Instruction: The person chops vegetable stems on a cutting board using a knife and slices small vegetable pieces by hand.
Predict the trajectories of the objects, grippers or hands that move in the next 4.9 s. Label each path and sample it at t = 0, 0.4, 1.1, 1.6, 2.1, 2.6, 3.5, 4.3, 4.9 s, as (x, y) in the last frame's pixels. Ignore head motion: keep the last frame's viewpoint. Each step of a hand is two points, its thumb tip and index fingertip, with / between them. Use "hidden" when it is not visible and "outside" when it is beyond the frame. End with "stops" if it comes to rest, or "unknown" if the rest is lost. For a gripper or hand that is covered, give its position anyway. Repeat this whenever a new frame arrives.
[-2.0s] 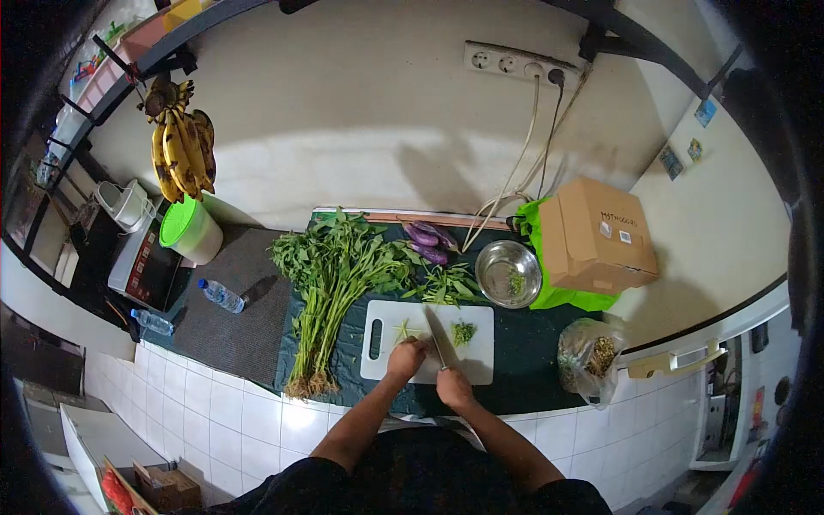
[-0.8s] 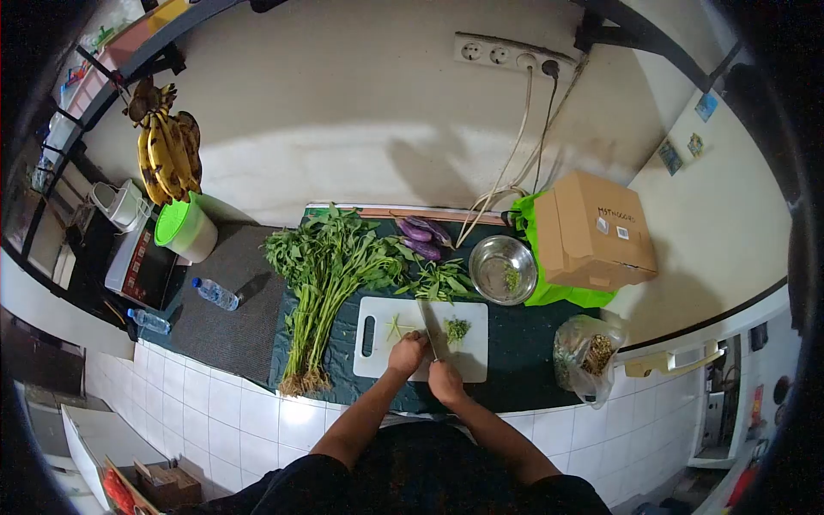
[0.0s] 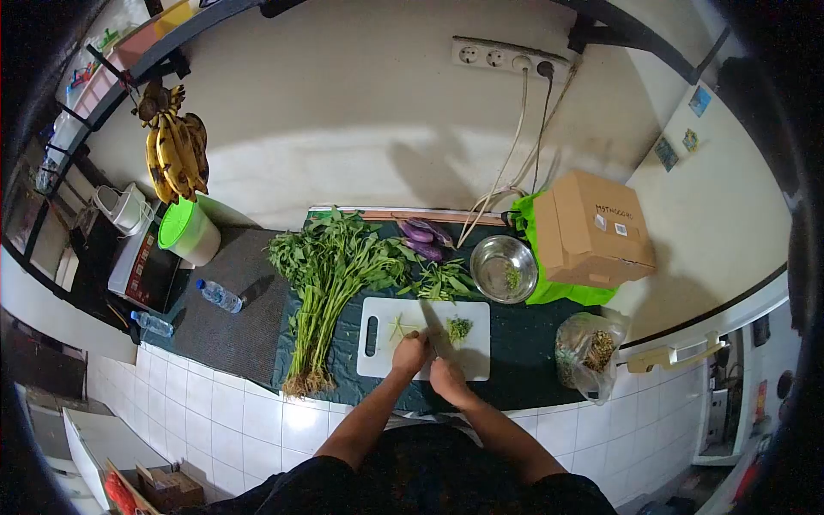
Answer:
kitchen knife: (430, 333) (427, 331) (426, 332) (426, 332) (437, 335) (447, 348) (440, 349) (453, 345) (451, 343)
green vegetable stem: (398, 326) (398, 326) (398, 326) (398, 326) (398, 326) hidden hidden (431, 325) (437, 332)
left hand: (428, 345)/(428, 339) (429, 344)/(425, 341) (427, 342)/(426, 337) (428, 346)/(425, 341) (414, 337)/(417, 331) (405, 328)/(407, 320) (403, 318)/(399, 313) (431, 334)/(433, 330) (439, 342)/(437, 336)
right hand: (434, 361)/(436, 368) (435, 363)/(436, 367) (432, 359)/(433, 362) (433, 362)/(433, 366) (440, 367)/(441, 370) (445, 380)/(450, 388) (444, 385)/(446, 389) (452, 374)/(458, 382) (450, 376)/(456, 384)

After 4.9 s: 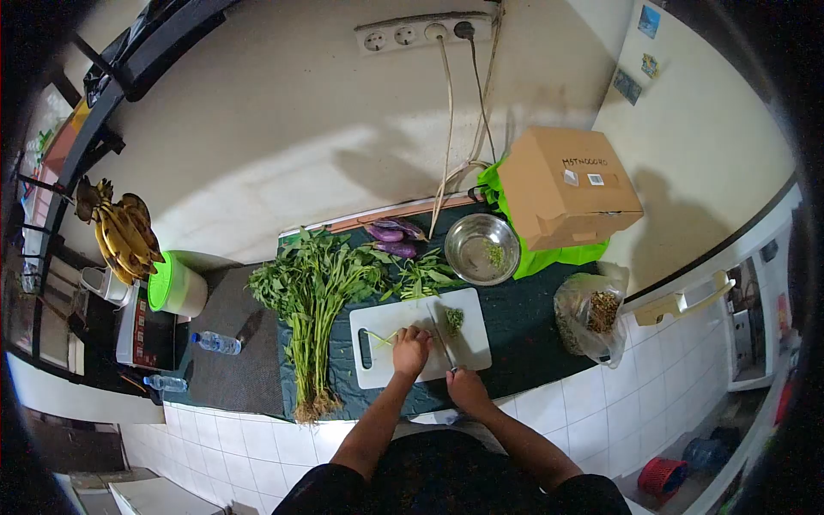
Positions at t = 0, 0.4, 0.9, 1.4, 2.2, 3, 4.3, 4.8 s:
kitchen knife: (442, 340) (440, 342) (438, 342) (434, 338) (430, 337) (427, 333) (426, 332) (420, 334)
left hand: (429, 341)/(427, 335) (426, 345)/(429, 338) (426, 346)/(432, 337) (424, 343)/(431, 336) (419, 347)/(426, 340) (419, 346)/(422, 343) (414, 352)/(418, 345) (414, 356)/(417, 347)
right hand: (447, 374)/(457, 379) (446, 376)/(455, 380) (450, 379)/(455, 380) (444, 377)/(445, 375) (434, 372)/(440, 375) (432, 372)/(435, 374) stops

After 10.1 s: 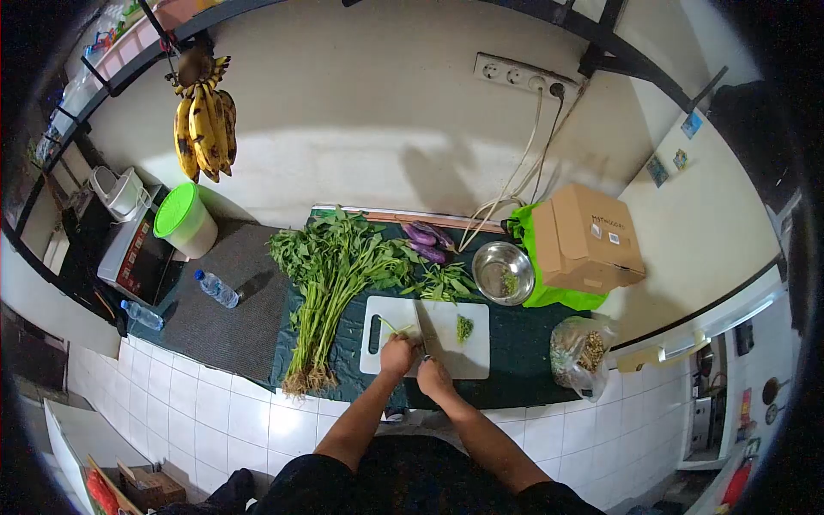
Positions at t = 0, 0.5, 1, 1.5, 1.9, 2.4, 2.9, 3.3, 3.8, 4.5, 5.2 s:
kitchen knife: (420, 331) (418, 332) (418, 334) (419, 338) (418, 337) (444, 335) (445, 342) (445, 342) (435, 347) (431, 337) (431, 341)
green vegetable stem: (406, 327) (406, 327) (406, 327) (406, 327) (406, 327) (413, 327) (421, 326) (428, 326) (424, 334) stops
left hand: (418, 348)/(418, 342) (416, 348)/(413, 345) (417, 350)/(414, 346) (416, 351)/(414, 345) (418, 351)/(414, 341) (423, 331)/(426, 328) (406, 331)/(404, 328) (426, 338)/(426, 333) (422, 349)/(427, 344) stops
right hand: (423, 363)/(426, 370) (420, 365)/(424, 368) (419, 367)/(422, 371) (419, 370)/(421, 375) (420, 374)/(422, 374) (448, 365)/(454, 370) (448, 374)/(458, 377) (448, 374)/(458, 378) (439, 379)/(450, 383) (437, 368)/(440, 377) (428, 379)/(436, 378)

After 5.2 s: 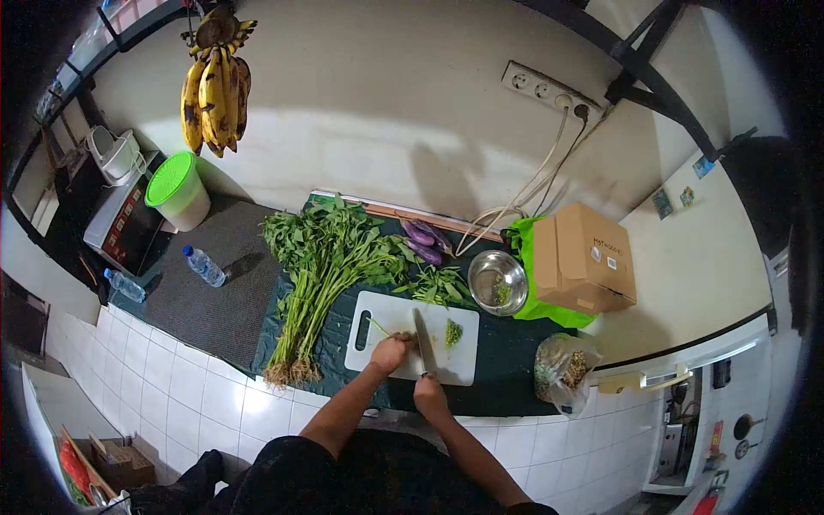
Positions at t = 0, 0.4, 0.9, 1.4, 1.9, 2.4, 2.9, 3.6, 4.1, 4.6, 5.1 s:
kitchen knife: (420, 344) (418, 343) (417, 341) (415, 336) (413, 335) (410, 338) (408, 340) (405, 341) (402, 338) (401, 339) (429, 341)

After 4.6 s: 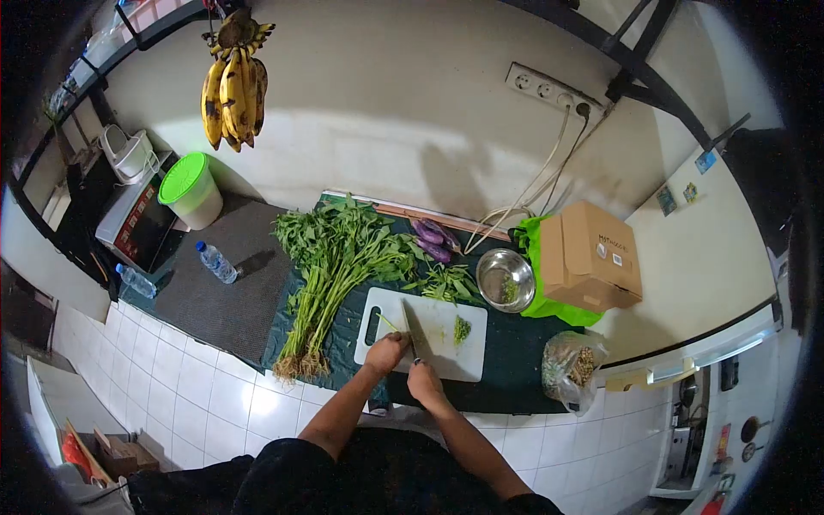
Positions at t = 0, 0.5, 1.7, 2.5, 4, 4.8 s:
kitchen knife: (409, 333) (437, 336) (424, 329) stops
left hand: (403, 349)/(408, 341) (419, 344)/(419, 341) stops
right hand: (413, 364)/(416, 368) (434, 370)/(441, 374) (423, 361)/(428, 365) stops

